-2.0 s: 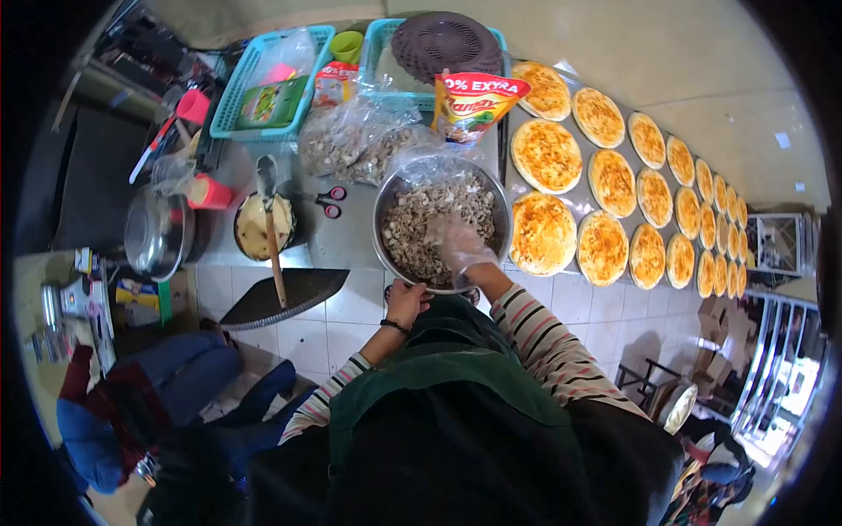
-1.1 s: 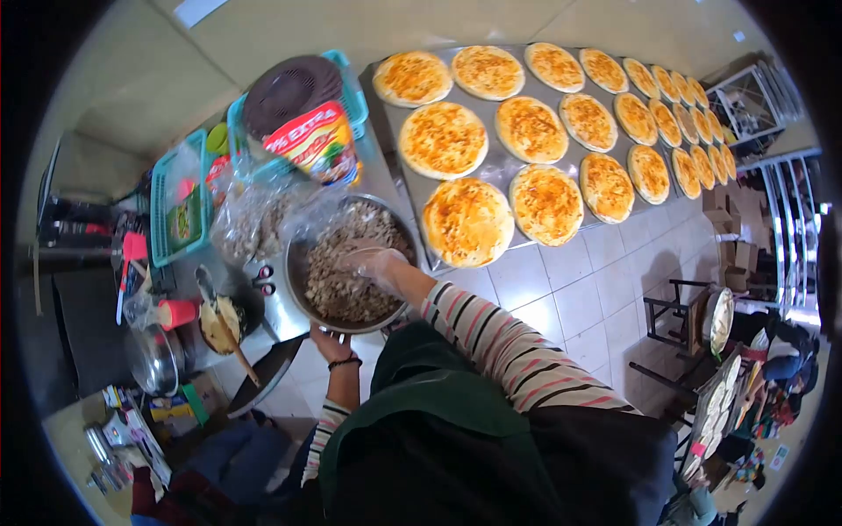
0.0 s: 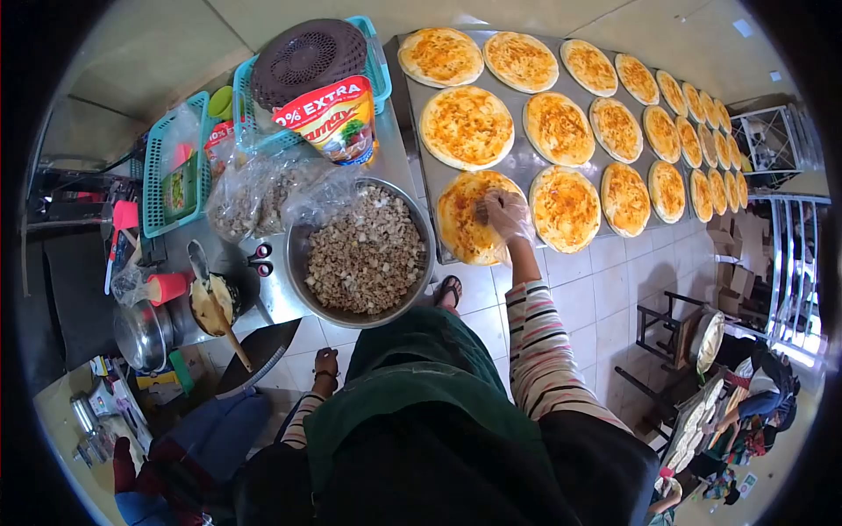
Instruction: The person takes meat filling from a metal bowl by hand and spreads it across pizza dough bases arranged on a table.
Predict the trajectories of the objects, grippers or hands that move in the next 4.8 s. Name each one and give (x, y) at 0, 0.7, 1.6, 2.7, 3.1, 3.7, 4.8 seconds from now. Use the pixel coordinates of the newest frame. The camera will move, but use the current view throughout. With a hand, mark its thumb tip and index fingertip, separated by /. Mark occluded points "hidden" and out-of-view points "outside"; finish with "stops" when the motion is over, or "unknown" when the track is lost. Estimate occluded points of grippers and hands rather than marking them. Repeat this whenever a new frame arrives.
handful of chopped meat filling: (485, 210) (484, 209) (475, 217) (471, 219) (470, 218) (481, 206) (471, 219)
right hand: (495, 198)/(495, 194) (482, 219)/(478, 211) (500, 196)/(499, 193) (470, 200)/(471, 197) (461, 196)/(463, 195) (462, 230)/(463, 225) (483, 190)/(487, 190)

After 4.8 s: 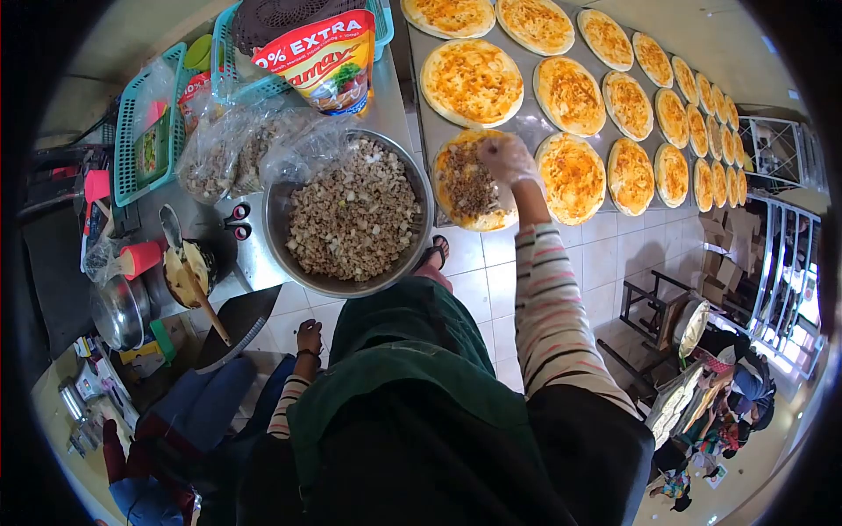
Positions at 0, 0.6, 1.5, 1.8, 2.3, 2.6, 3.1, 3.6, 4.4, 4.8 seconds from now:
handful of chopped meat filling: (471, 180) (481, 176) (472, 181) (482, 177) (480, 177) (478, 180) (481, 185) (481, 185) (509, 192) (479, 173)
left hand: (319, 323)/(314, 321) (321, 316)/(316, 312) (323, 324)/(319, 321) (328, 325)/(324, 323) (336, 333)/(332, 330) (340, 334)/(334, 331) (306, 294)/(308, 291) (301, 298)/(303, 293) (424, 255)/(421, 260) (407, 298)/(404, 303)
right hand: (488, 151)/(491, 151) (493, 210)/(490, 205) (485, 146)/(488, 145) (516, 130)/(520, 128) (515, 125)/(517, 125) (492, 134)/(488, 134) (358, 223)/(354, 210) (335, 239)/(336, 234) (519, 262)/(510, 249) (556, 202)/(544, 192)

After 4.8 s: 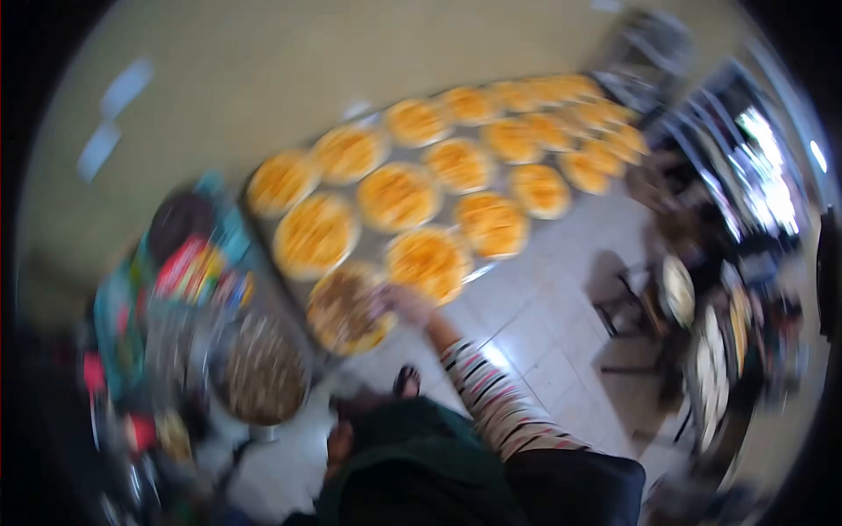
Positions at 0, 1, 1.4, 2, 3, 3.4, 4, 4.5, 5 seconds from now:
left hand: (347, 427)/(350, 432) (296, 461)/(297, 459) (307, 469)/(309, 469) (348, 476)/(348, 475) (373, 492)/(372, 490) (366, 489)/(366, 487) (367, 487)/(366, 485) (365, 485)/(364, 484) (356, 485)/(355, 484)
right hand: (382, 300)/(372, 298) (328, 290)/(332, 289) (366, 280)/(369, 278) (371, 323)/(365, 321) (364, 319)/(365, 317) (374, 329)/(373, 330) (369, 298)/(368, 297) (375, 311)/(379, 307) (332, 307)/(337, 303)

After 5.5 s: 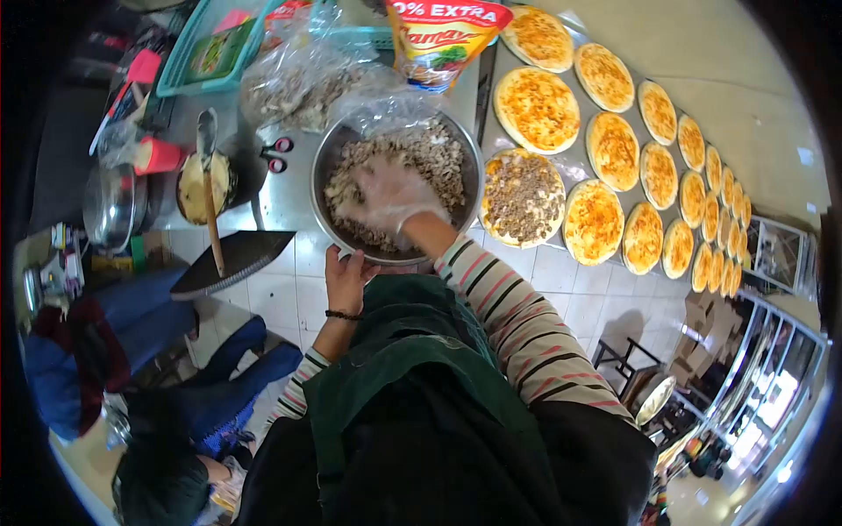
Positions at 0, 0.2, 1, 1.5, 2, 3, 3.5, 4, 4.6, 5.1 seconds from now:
handful of chopped meat filling: hidden (388, 201) (600, 228) (617, 222) (614, 219) (610, 220) (614, 220) (596, 220) stops
left hand: (360, 253)/(351, 241) (360, 252)/(349, 240) (366, 286)/(346, 277) (447, 298)/(430, 289) (453, 305)/(439, 296) (448, 308)/(441, 302) stops
right hand: (365, 198)/(373, 166) (380, 218)/(385, 195) (605, 203)/(596, 198) (627, 228)/(624, 218) (609, 235)/(606, 228) (603, 243)/(600, 234) (593, 222)/(591, 217) (592, 203)/(592, 199) (603, 196)/(602, 194) (619, 206)/(617, 204)

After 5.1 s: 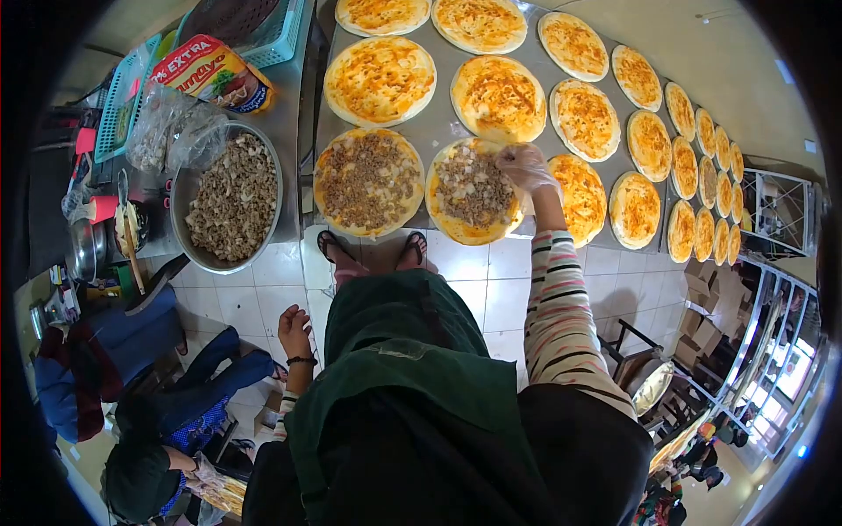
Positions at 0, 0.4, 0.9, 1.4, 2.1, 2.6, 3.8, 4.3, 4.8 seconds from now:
handful of chopped meat filling: (474, 187) (475, 188) (475, 183) (467, 185) (440, 184) (467, 181) (475, 186) stops
left hand: (301, 313)/(298, 308) (305, 305)/(301, 300) (304, 305)/(301, 300) (293, 305)/(291, 299) (228, 277)/(235, 277) (268, 281)/(272, 280) (311, 292)/(313, 288) stops
right hand: (499, 163)/(500, 161) (493, 202)/(494, 198) (472, 221)/(468, 216) (441, 206)/(446, 201) (217, 234)/(215, 229) (445, 194)/(443, 185) (485, 150)/(487, 148) (524, 185)/(522, 185) (502, 196)/(508, 197)

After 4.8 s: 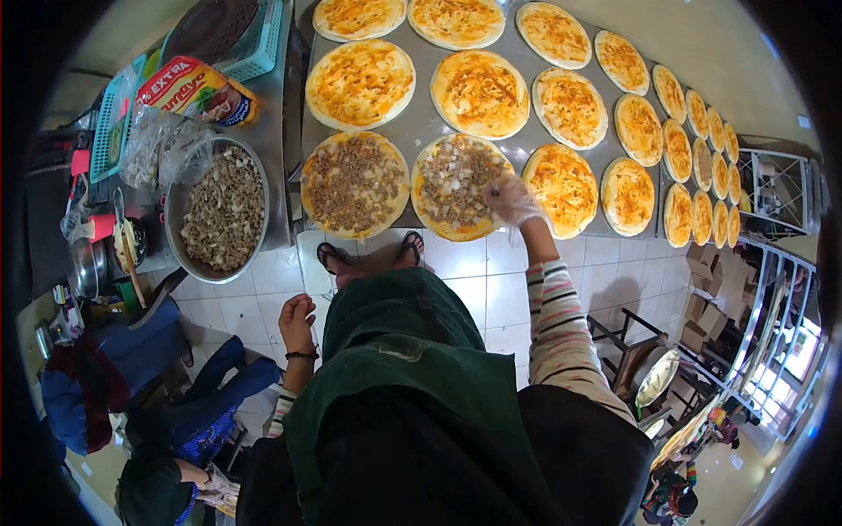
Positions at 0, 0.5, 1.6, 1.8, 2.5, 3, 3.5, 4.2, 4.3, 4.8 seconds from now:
right hand: (487, 190)/(494, 191) (471, 222)/(472, 218) (221, 243)/(224, 240) (278, 217)/(279, 213) (508, 179)/(508, 177) (471, 150)/(479, 147) (477, 212)/(476, 211) (453, 222)/(454, 218) (473, 209)/(474, 204) (498, 186)/(502, 186)

